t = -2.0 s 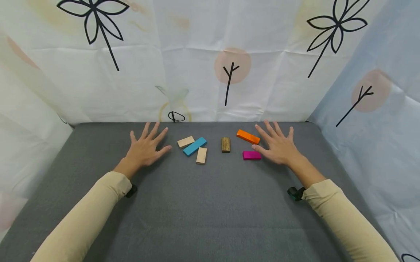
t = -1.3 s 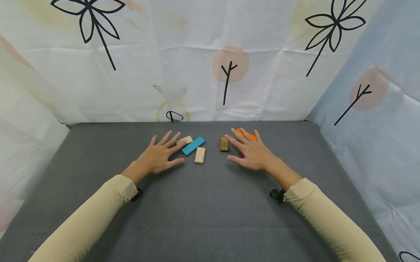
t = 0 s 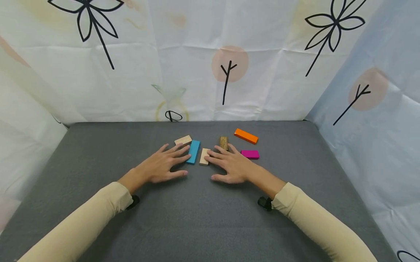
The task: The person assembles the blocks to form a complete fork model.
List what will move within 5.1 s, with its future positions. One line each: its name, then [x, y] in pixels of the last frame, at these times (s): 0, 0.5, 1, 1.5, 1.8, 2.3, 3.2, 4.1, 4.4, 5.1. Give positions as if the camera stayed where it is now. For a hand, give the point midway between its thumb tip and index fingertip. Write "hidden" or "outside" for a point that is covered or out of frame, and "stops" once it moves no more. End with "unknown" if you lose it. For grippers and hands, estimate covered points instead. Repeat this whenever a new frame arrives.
long blue block: [193, 152] [195, 155] [199, 161] [204, 167] [206, 171] [209, 176] [214, 185] [221, 190] stops
pale wooden block: [206, 157] [212, 158] [215, 158] [218, 157] [218, 158] [220, 161] [220, 159] [219, 165] stops

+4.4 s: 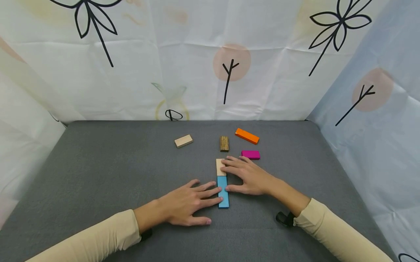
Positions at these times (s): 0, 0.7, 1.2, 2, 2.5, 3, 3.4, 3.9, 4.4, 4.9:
right hand: [222, 179] [223, 183] [223, 184] [224, 189] [223, 189] [223, 189] [223, 189] [223, 189] [223, 189] [225, 184]

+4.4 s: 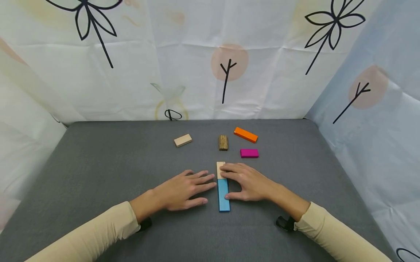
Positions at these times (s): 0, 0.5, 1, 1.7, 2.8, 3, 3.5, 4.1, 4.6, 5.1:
long orange block: [245, 135] [245, 135] [245, 135] [245, 135] [243, 142] [241, 145] [238, 151] [228, 154] [226, 155] [221, 156]
right hand: [222, 187] [224, 182] [241, 149] [241, 144] [240, 150] [240, 153] [237, 159] [228, 163] [230, 161] [226, 164]

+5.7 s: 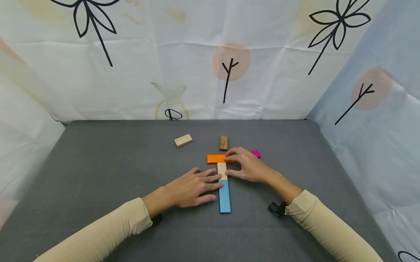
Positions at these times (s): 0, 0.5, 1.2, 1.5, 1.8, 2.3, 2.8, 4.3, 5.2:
right hand: [224, 168] [224, 167] [225, 175] [225, 184] [224, 186] stops

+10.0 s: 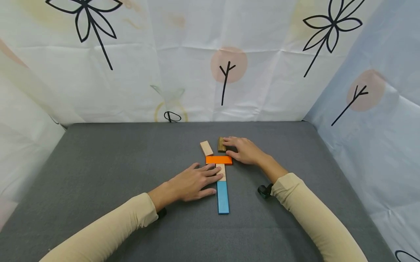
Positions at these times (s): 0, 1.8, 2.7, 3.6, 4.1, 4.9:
magenta block: [249, 157] [249, 157] [249, 157] [249, 157] [249, 157] [240, 148]
right hand: [223, 148] [221, 155] [220, 155] [239, 156] [249, 163] [239, 154]

